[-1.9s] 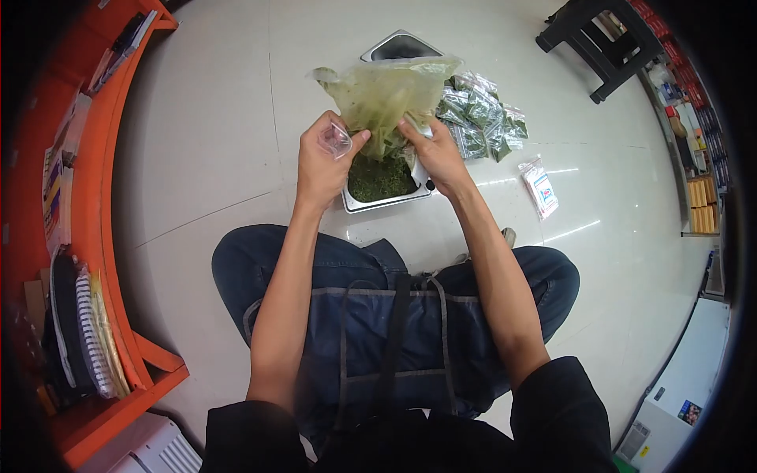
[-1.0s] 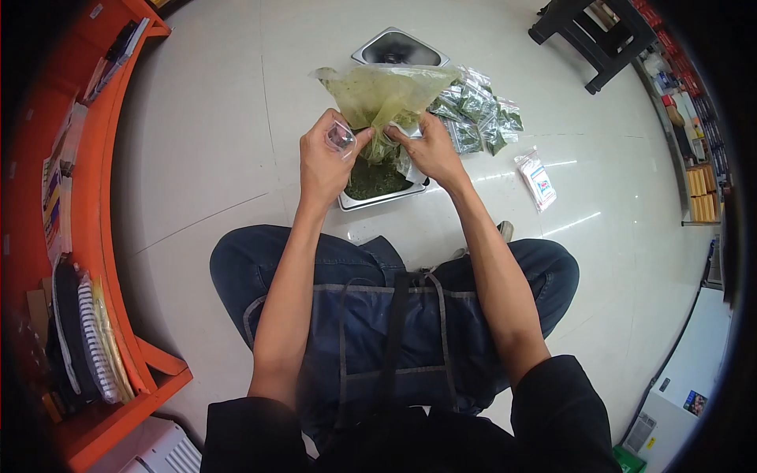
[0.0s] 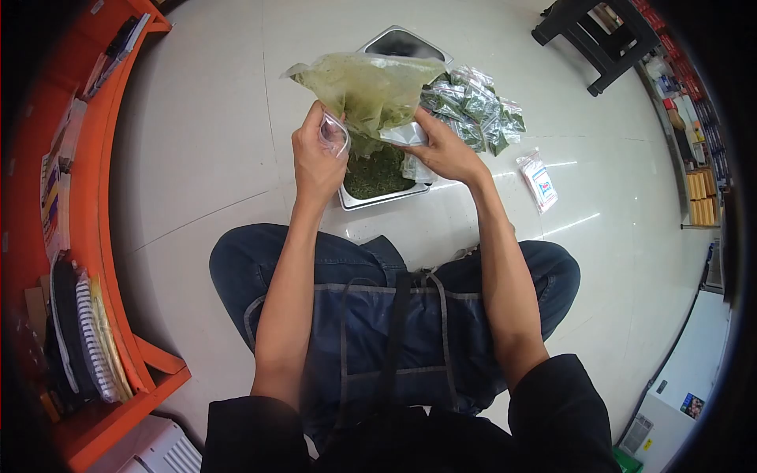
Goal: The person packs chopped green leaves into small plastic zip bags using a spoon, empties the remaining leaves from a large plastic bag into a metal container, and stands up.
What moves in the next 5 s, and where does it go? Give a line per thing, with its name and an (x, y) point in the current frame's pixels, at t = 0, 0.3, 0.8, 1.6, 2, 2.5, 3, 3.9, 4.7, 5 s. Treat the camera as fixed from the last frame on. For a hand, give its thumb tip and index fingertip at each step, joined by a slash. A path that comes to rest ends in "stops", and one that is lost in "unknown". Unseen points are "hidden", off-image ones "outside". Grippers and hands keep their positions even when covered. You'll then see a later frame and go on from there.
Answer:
large translucent green-stained plastic bag: (369, 95) (380, 94) (372, 99) (379, 113) (376, 97) (384, 116) (366, 94) (378, 96) (357, 94) (353, 93)
small clear zip bag: (334, 135) (333, 131) (343, 136) (343, 140) (338, 135) (328, 131) (315, 129) (325, 129) (300, 124) (291, 123)
left hand: (338, 129)/(331, 128) (361, 120)/(340, 125) (368, 141)/(352, 113) (357, 132)/(350, 112) (356, 133)/(347, 111) (359, 123)/(341, 110) (339, 111)/(325, 112) (358, 125)/(333, 103) (337, 107)/(314, 103) (338, 109)/(305, 86)
right hand: (397, 144)/(394, 103) (407, 144)/(395, 114) (407, 142)/(396, 106) (400, 136)/(399, 113) (391, 134)/(394, 110) (398, 136)/(396, 115) (387, 130)/(390, 112) (404, 119)/(401, 107) (421, 99)/(406, 108) (408, 104)/(410, 104)

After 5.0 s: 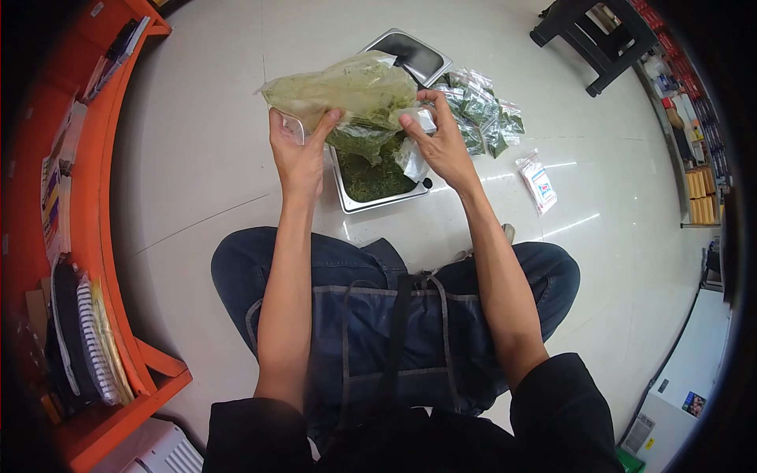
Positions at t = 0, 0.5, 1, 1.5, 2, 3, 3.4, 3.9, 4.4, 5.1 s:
large translucent green-stained plastic bag: (352, 97) (356, 93) (357, 95) (360, 88) (353, 87) (360, 90) (365, 96) (371, 106) stops
small clear zip bag: (291, 127) (300, 128) (303, 127) (306, 127) (299, 126) (311, 124) stops
left hand: (338, 112)/(305, 90) (344, 106)/(312, 99) (344, 103)/(311, 104) (347, 104)/(313, 98) (343, 105)/(309, 97) (348, 109)/(311, 92) (352, 117)/(307, 83) (346, 123)/(315, 89) (343, 108)/(329, 103) (340, 113)/(335, 121)
right hand: (407, 107)/(409, 107) (413, 103)/(411, 104) (400, 119)/(411, 114) (433, 96)/(419, 102) (414, 114)/(417, 119) (417, 113)/(417, 111) (413, 118)/(418, 106) (405, 124)/(412, 107) (417, 112)/(414, 111) (420, 110)/(425, 108)

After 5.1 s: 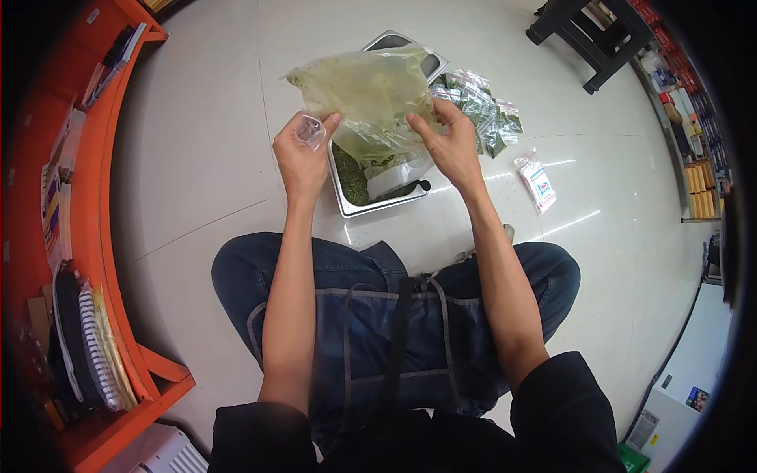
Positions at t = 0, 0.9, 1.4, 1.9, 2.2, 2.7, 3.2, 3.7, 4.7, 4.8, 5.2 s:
large translucent green-stained plastic bag: (369, 104) (372, 126) (363, 107) (359, 97) (359, 98) (365, 106) (364, 98) (364, 83) (355, 82) (352, 86) (356, 89)
left hand: (336, 117)/(331, 126) (331, 117)/(327, 118) (325, 112)/(322, 113) (322, 111)/(320, 114) (320, 110)/(321, 113) (324, 112)/(316, 109) (336, 113)/(317, 99) (339, 118)/(334, 110) (341, 115)/(328, 108) (336, 115)/(319, 108) (336, 114)/(304, 95)
right hand: (416, 113)/(421, 110) (414, 117)/(420, 116) (423, 117)/(431, 97) (418, 113)/(425, 108) (419, 111)/(430, 106) (421, 115)/(432, 110) (420, 109)/(433, 92) (443, 85)/(440, 66) (453, 85)/(433, 83) (410, 125)/(429, 88) (423, 151)/(442, 92)

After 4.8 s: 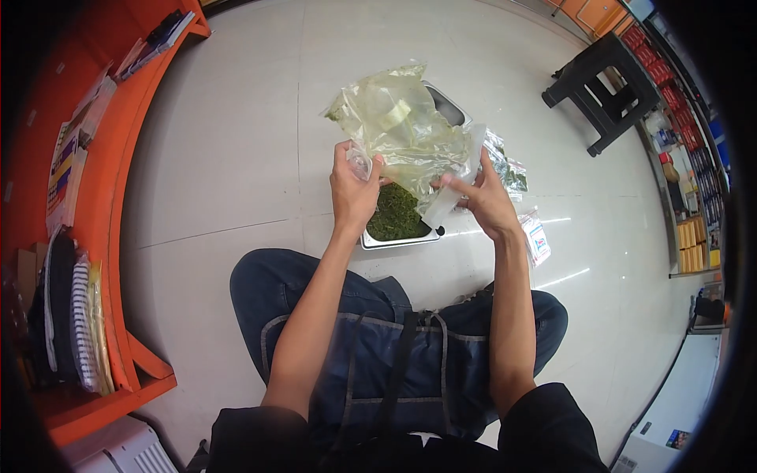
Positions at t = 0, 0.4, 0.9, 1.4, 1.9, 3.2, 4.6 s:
large translucent green-stained plastic bag: (399, 132) (400, 135) (400, 139) (395, 136) (392, 135) (408, 143) (411, 152)
small clear zip bag: (358, 162) (357, 162) (355, 163) (344, 159) (320, 140) (317, 134) (315, 149)
left hand: (379, 155)/(364, 145) (381, 155)/(354, 131) (388, 159)/(356, 130) (383, 164)/(346, 132) (344, 122)/(336, 112) (348, 105)/(349, 101) (356, 127)/(348, 120)
right hand: (444, 177)/(461, 145) (447, 200)/(469, 150) (451, 199)/(451, 146) (444, 162)/(458, 141) (437, 168)/(442, 157) (436, 176)/(449, 168) (438, 172)/(450, 170)

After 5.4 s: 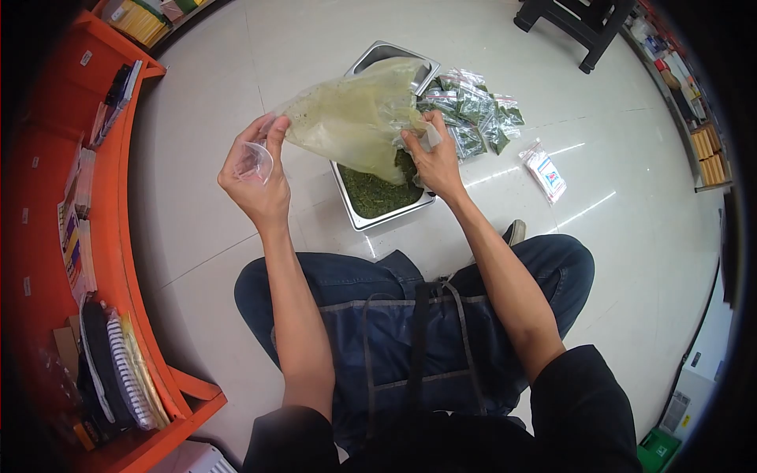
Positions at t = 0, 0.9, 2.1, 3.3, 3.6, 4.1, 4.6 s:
large translucent green-stained plastic bag: (358, 118) (335, 115) (399, 122) (523, 71) (527, 71) (521, 76) (501, 78)
small clear zip bag: (252, 163) (247, 160) (302, 162) (301, 149) (303, 150) (300, 151) (294, 150)
left hand: (283, 121)/(272, 119) (260, 142)/(257, 139) (322, 142)/(328, 143) (313, 128)/(316, 128) (313, 127)/(317, 128) (309, 128)/(312, 131) (305, 128)/(304, 138)
right hand: (405, 132)/(419, 125) (416, 97)/(409, 96) (428, 124)/(439, 80) (545, 78)/(562, 54) (548, 74)/(572, 60) (530, 84)/(555, 71) (517, 118)/(520, 88)

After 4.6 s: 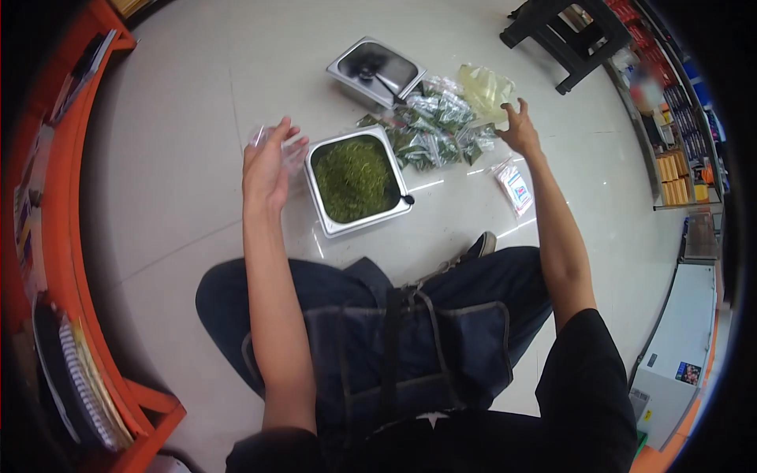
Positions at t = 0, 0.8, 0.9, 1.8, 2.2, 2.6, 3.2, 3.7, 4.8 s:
small clear zip bag: (272, 143) (263, 169) (263, 169) (254, 168) (263, 173) (259, 171) (253, 170) (240, 176) hidden
black long-handled spoon: (403, 197) (396, 193) (398, 191) (383, 173) (374, 168) (371, 167) (368, 168) (395, 148) (378, 171)
left hand: (288, 119)/(284, 130) (218, 144)/(253, 153) (224, 145)/(254, 149) (226, 151)/(244, 152) (238, 146)/(246, 151) (257, 143)/(252, 148) (241, 144)/(246, 145) (221, 149)/(228, 155) (229, 418)/(219, 421)
right hand: (495, 132)/(502, 104) (399, 195)/(406, 188) (402, 197)/(405, 190) (401, 173)/(401, 166) (402, 163)/(403, 155) (394, 168)/(390, 158) (404, 180)/(393, 173) (434, 137)/(436, 136) unknown

